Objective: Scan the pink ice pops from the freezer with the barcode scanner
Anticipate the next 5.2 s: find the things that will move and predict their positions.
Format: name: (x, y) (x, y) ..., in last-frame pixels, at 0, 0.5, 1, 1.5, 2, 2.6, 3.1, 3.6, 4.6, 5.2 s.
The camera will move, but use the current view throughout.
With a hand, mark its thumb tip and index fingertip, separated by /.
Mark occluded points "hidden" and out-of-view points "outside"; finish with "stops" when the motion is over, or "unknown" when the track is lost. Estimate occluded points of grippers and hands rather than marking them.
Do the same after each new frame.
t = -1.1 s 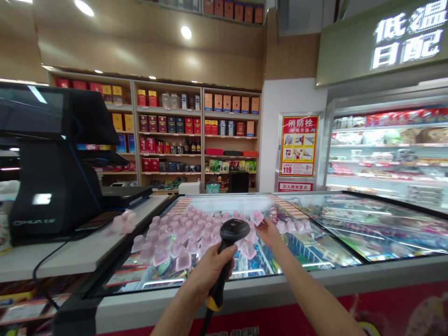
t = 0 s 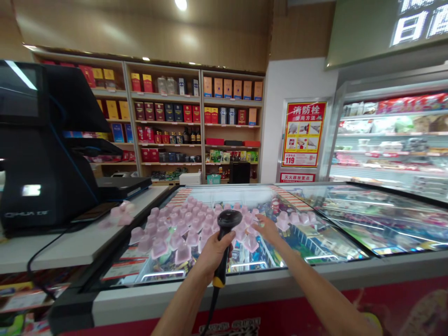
black and yellow barcode scanner: (225, 236) (223, 246) (221, 242) (215, 240) (215, 249) (218, 243) (217, 236) (217, 235) (221, 241) (214, 236)
pink ice pop cup: (253, 225) (257, 212) (268, 221) hidden hidden hidden hidden hidden hidden hidden
pink ice pop cup: (251, 244) (251, 244) (251, 244) (251, 244) (255, 217) (266, 220) (273, 217) hidden hidden hidden
pink ice pop cup: hidden hidden hidden hidden hidden hidden hidden (260, 208) (285, 217) hidden
left hand: (235, 231)/(232, 241) (234, 240)/(229, 251) (233, 238)/(228, 248) (226, 235)/(222, 245) (227, 245)/(223, 254) (229, 239)/(224, 249) (228, 232)/(224, 240) (226, 231)/(223, 241) (233, 238)/(228, 247) (225, 232)/(220, 240)
right hand: (257, 224)/(257, 216) (260, 207)/(259, 210) (269, 219)/(268, 216) (261, 225)/(262, 217) (260, 212)/(261, 211) (265, 220)/(264, 216) (270, 217)/(269, 211) (262, 209)/(260, 205) (286, 220)/(285, 213) (251, 219)/(249, 211)

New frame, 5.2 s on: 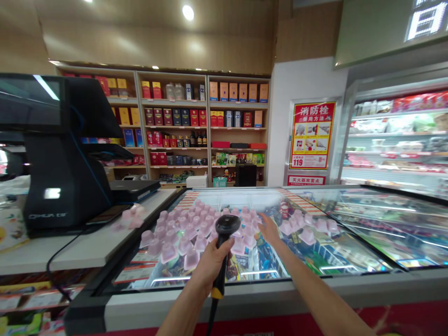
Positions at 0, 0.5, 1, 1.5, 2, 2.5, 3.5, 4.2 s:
black and yellow barcode scanner: (224, 242) (227, 251) (233, 252) (230, 251) (220, 245) (212, 250) (226, 252) (219, 246)
pink ice pop cup: hidden hidden hidden hidden hidden (250, 227) (266, 222) (285, 222)
left hand: (235, 238)/(230, 247) (238, 245)/(233, 255) (243, 247)/(239, 258) (241, 247)/(235, 258) (229, 240)/(226, 250) (223, 246)/(219, 257) (237, 248)/(232, 259) (228, 243)/(225, 252)
right hand: (260, 224)/(258, 216) (267, 216)/(269, 213) (265, 216)/(268, 213) (267, 219)/(265, 216) (279, 222)/(277, 217) (253, 223)/(253, 220) (268, 220)/(267, 217) (263, 225)/(262, 218)

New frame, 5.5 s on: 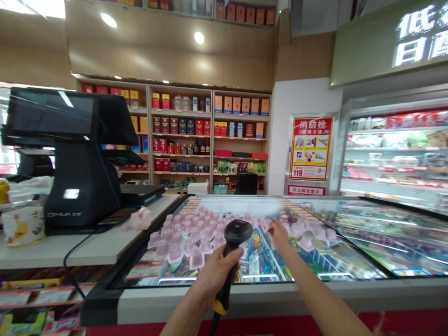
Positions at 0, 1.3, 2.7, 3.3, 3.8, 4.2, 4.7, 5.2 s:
black and yellow barcode scanner: (232, 252) (222, 246) (226, 246) (217, 245) (231, 249) (231, 248) (223, 243) (217, 244)
pink ice pop cup: hidden hidden hidden (252, 222) (259, 222) (265, 226) (276, 229) hidden
left hand: (243, 247)/(238, 256) (231, 242)/(228, 252) (235, 243)/(232, 252) (225, 241)/(223, 248) (239, 246)/(237, 254) (240, 245)/(236, 255) (232, 240)/(228, 250) (228, 240)/(224, 249)

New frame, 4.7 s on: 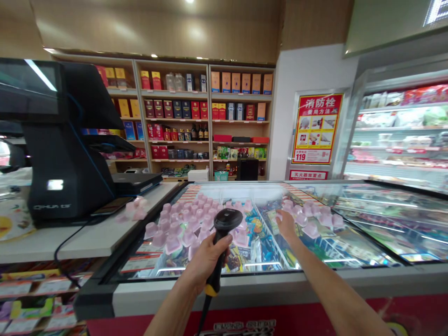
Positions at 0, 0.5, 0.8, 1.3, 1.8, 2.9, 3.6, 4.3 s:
black and yellow barcode scanner: (222, 238) (216, 239) (227, 243) (239, 244) (229, 235) (226, 239) (233, 238) (218, 235)
pink ice pop cup: hidden (242, 220) (261, 209) (267, 211) (279, 219) hidden hidden hidden
left hand: (232, 235)/(228, 245) (227, 235)/(224, 245) (238, 239)/(234, 249) (252, 242)/(244, 252) (241, 232)/(236, 241) (237, 234)/(234, 243) (244, 233)/(240, 242) (229, 231)/(226, 241)
right hand: (278, 218)/(276, 212) (241, 223)/(239, 216) (265, 207)/(264, 208) (270, 209)/(270, 208) (276, 219)/(275, 215) (266, 205)/(267, 203) unknown

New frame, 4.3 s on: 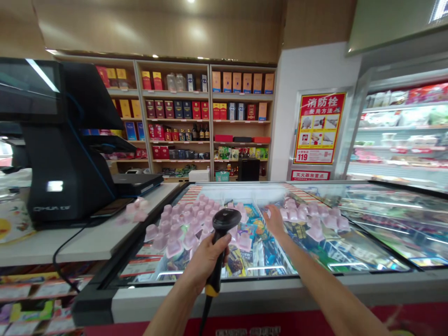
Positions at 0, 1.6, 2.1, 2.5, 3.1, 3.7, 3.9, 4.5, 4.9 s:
black and yellow barcode scanner: (221, 239) (221, 256) (211, 242) (215, 246) (231, 253) (219, 243) (215, 244) (230, 254) (234, 251)
pink ice pop cup: hidden hidden (244, 212) (256, 214) (264, 213) (273, 218) (271, 219) hidden hidden
left hand: (232, 234)/(228, 245) (234, 251)/(230, 262) (222, 239)/(219, 249) (226, 243)/(224, 253) (244, 252)/(238, 260) (231, 239)/(227, 248) (227, 239)/(223, 248) (244, 251)/(239, 260) (245, 247)/(240, 257)
right hand: (264, 213)/(264, 209) (285, 225)/(285, 218) (246, 215)/(245, 207) (258, 209)/(257, 209) (267, 207)/(265, 206) (271, 220)/(270, 213) (240, 230)/(239, 222) (262, 212)/(262, 212) (261, 212)/(260, 211)

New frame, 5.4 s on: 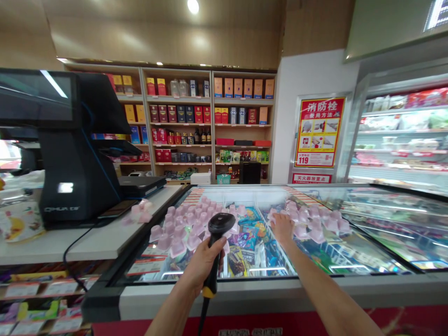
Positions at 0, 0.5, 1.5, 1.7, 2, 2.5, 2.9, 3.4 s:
black and yellow barcode scanner: (216, 242) (210, 238) (229, 244) (220, 242) (211, 244) (208, 248) (226, 251) (238, 249)
pink ice pop cup: hidden (241, 210) (254, 214) (262, 219) (269, 220) hidden hidden hidden
pink ice pop cup: hidden hidden hidden hidden hidden (237, 225) (258, 214) (258, 217)
left hand: (227, 237)/(223, 248) (220, 233)/(218, 242) (240, 240)/(236, 249) (232, 238)/(228, 248) (222, 239)/(218, 248) (220, 242)/(216, 253) (237, 247)/(233, 255) (249, 244)/(244, 256)
right hand: (273, 221)/(272, 216) (245, 211)/(242, 203) (258, 211)/(256, 207) (263, 218)/(260, 212) (268, 218)/(266, 213) (239, 224)/(238, 218) (261, 213)/(261, 213) (260, 216)/(260, 216)

